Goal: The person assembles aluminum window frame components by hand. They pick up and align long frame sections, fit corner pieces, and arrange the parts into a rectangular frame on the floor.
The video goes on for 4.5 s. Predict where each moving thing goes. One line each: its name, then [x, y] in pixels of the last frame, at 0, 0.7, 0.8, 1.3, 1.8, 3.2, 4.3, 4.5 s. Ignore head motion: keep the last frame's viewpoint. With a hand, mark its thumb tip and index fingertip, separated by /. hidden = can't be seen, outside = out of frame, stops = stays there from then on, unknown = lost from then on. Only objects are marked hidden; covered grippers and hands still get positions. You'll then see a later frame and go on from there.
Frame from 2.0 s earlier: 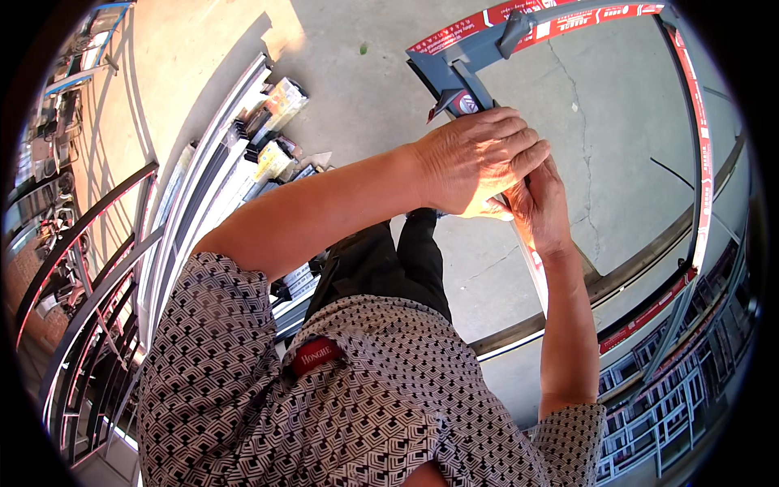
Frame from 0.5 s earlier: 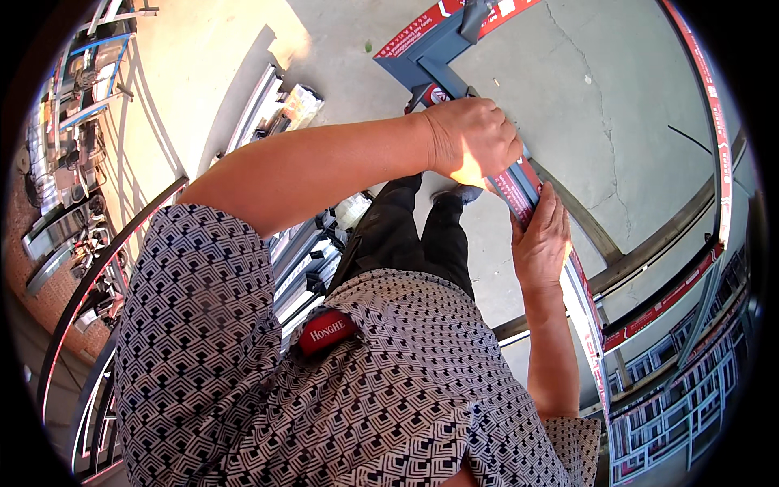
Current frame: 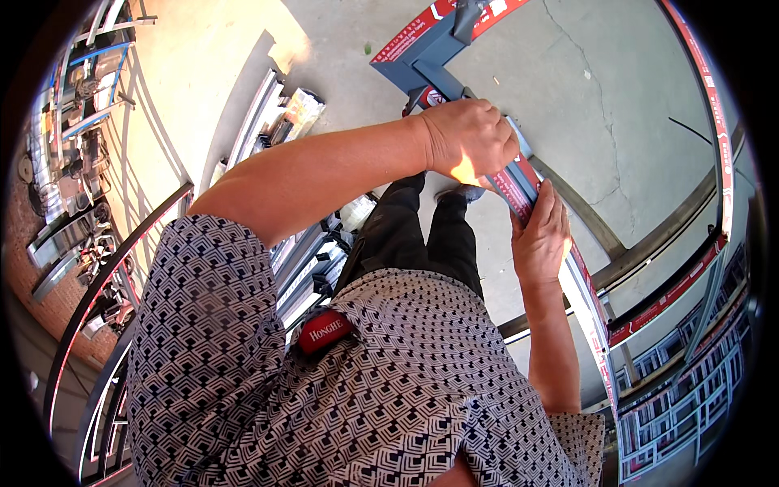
grey glazing bead strip with red film: [526, 174] [530, 180] [530, 180] [531, 185] [542, 190] [552, 216] [543, 207] [551, 212]
left hand: [492, 176]/[500, 138] [493, 193]/[512, 159] [495, 186]/[508, 159] [506, 188]/[511, 169] [529, 204]/[531, 186] [507, 195]/[523, 163] [463, 145]/[490, 106] [459, 146]/[486, 104]
right hand: [518, 211]/[548, 178] [510, 209]/[541, 177] [512, 213]/[540, 178] [572, 43]/[553, 50] [475, 111]/[468, 105] [624, 213]/[640, 192] unknown

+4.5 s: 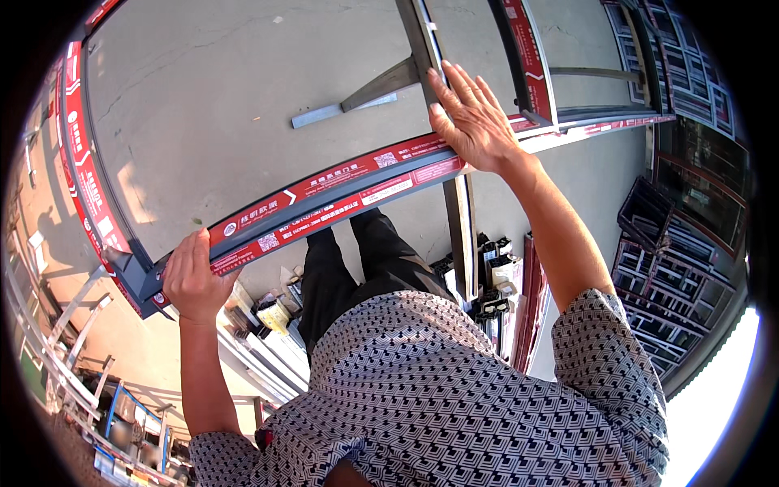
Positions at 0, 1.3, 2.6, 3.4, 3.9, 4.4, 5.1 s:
grey glazing bead strip with red film: [319, 183] [355, 162] [345, 162] [355, 159] [368, 156] [372, 156] [318, 177]
left hand: [240, 251]/[205, 226] [230, 253]/[196, 231] [336, 216]/[311, 171] [394, 191]/[376, 162] [401, 194]/[380, 162] [401, 192]/[382, 158] [415, 184]/[388, 155]
right hand: [440, 106]/[451, 68] [439, 108]/[447, 73] [430, 110]/[439, 78] [428, 109]/[434, 80] [481, 95]/[483, 62] [464, 80]/[462, 52] [435, 79]/[439, 31]

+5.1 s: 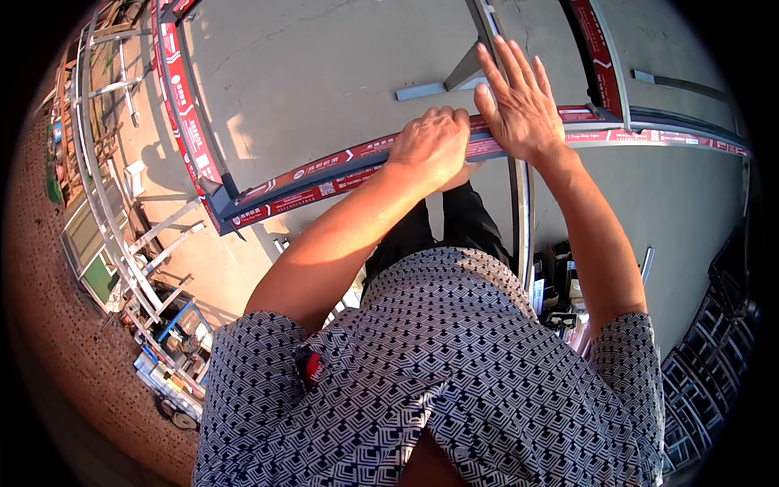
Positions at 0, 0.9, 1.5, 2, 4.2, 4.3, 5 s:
grey glazing bead strip with red film: [396, 142] [427, 130] stops
left hand: [477, 158]/[454, 128] [385, 119]/[366, 102] [397, 164]/[362, 146] [409, 154]/[373, 139] [257, 242]/[255, 235] [246, 248]/[244, 244] [213, 232]/[215, 231]
right hand: [478, 59]/[483, 15] [503, 94]/[491, 67] outside [215, 123]/[241, 113] [352, 141]/[382, 147] [339, 143]/[370, 149] [377, 135]/[405, 149]

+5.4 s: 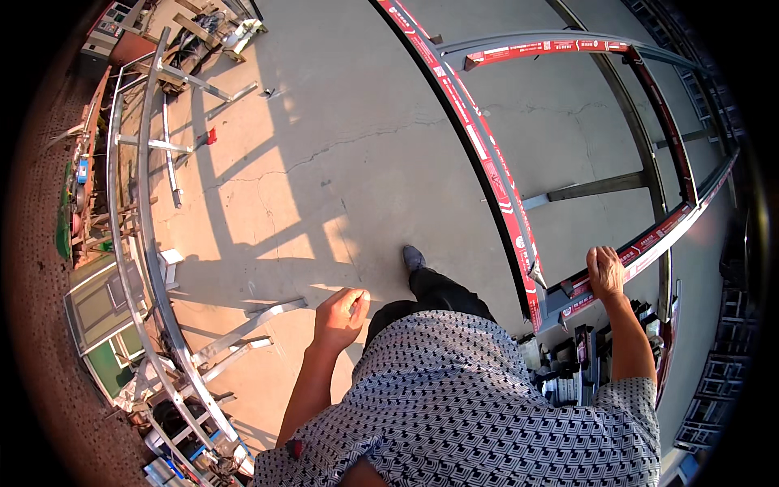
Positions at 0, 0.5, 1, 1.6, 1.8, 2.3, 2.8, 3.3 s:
grey glazing bead strip with red film: [557, 47] [557, 47] [561, 49] [549, 62] [555, 59] [559, 67] [550, 50] [552, 41]
left hand: [366, 295]/[364, 294] [313, 234]/[313, 236] [304, 139]/[304, 141] [439, 80]/[431, 70] [445, 84]/[434, 76] [475, 99]/[467, 99] [515, 41]/[515, 47] [493, 50]/[487, 49]
right hand: [591, 248]/[595, 258] [532, 152]/[533, 166] [483, 68]/[484, 90] [490, 87]/[493, 101] [496, 91]/[500, 107] [520, 88]/[519, 107] [503, 63]/[499, 88] [470, 60]/[472, 87]

